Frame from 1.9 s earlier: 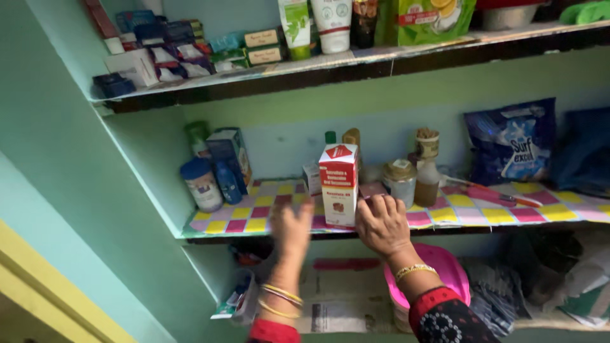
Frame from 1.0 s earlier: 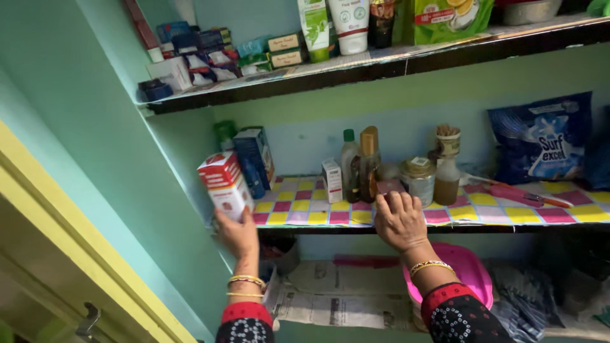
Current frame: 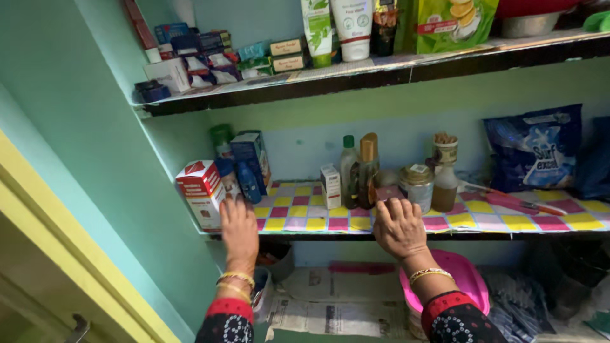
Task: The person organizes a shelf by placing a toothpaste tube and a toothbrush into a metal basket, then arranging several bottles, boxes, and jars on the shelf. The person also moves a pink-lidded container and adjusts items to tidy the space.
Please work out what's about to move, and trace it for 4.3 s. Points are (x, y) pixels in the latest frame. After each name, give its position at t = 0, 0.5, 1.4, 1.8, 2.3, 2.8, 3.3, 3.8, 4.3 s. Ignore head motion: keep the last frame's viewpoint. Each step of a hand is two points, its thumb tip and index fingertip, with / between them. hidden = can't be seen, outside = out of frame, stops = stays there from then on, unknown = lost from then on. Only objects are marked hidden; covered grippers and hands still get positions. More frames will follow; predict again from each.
clear oil bottle with green cap: (350, 172) (350, 172) (350, 172) (350, 172) (350, 172) (326, 177) (267, 154) (263, 158) (246, 155)
left hand: (249, 216)/(246, 200) (226, 234)/(232, 206) (257, 227)/(253, 225) (286, 197)/(284, 202) (286, 202)/(286, 202) (281, 201)/(274, 195) (278, 205)/(271, 199) (278, 204)/(273, 196) (282, 204)/(280, 202)
right hand: (380, 218)/(379, 201) (381, 217)/(380, 200) (380, 216)/(379, 201) (380, 220)/(380, 203) (354, 155)/(335, 131) (331, 145)/(329, 140) (273, 133)/(276, 130) (271, 138)/(276, 132) (339, 138)/(325, 132)

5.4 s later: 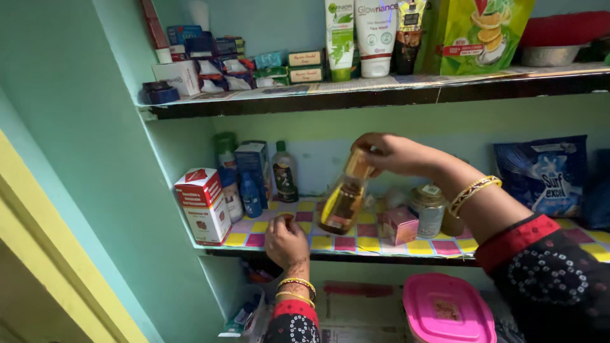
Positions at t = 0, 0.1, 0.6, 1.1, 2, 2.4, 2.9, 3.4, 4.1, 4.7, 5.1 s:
almond oil bottle with gold cap: (347, 192) (341, 189) (301, 212) (285, 178) (280, 194) (298, 199) (346, 251) (259, 210) (228, 211) stops
small white and blue carton: (340, 206) (340, 206) (340, 206) (340, 206) (340, 206) (340, 206) (340, 206) (340, 206) (340, 206) (340, 206) (320, 196)
left hand: (292, 221)/(290, 218) (292, 221)/(290, 218) (296, 219)/(285, 213) (289, 219)/(287, 218) (301, 215)/(285, 213) (305, 226)/(293, 219) (351, 287)/(355, 276) (263, 233)/(247, 231) (239, 238)/(221, 239) (344, 217)/(316, 196) (326, 210)/(314, 202)
right hand: (360, 158)/(355, 152) (363, 148)/(357, 145) (332, 171)/(326, 170) (288, 154)/(287, 147) (274, 157)/(288, 152) (355, 228)/(358, 214) (356, 231)/(358, 217) (352, 231)/(354, 222) (352, 233)/(354, 224) (351, 234)/(354, 230) (350, 236)/(352, 229)

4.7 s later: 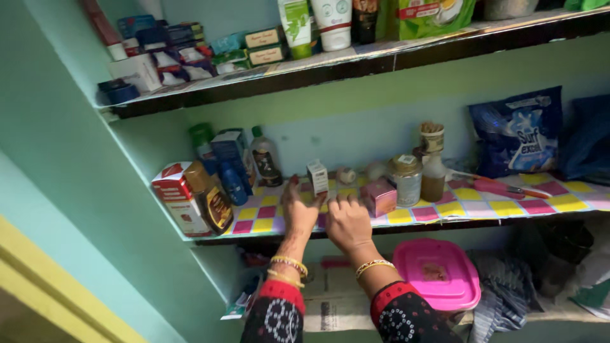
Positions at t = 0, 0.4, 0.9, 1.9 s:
small white and blue carton: (318, 180) (299, 176) (260, 175) (260, 178)
small pink box: (379, 197) (379, 197) (379, 197) (350, 175)
left hand: (324, 194)/(294, 177) (308, 189)/(296, 182) (273, 186)/(258, 192) (355, 187)/(330, 170)

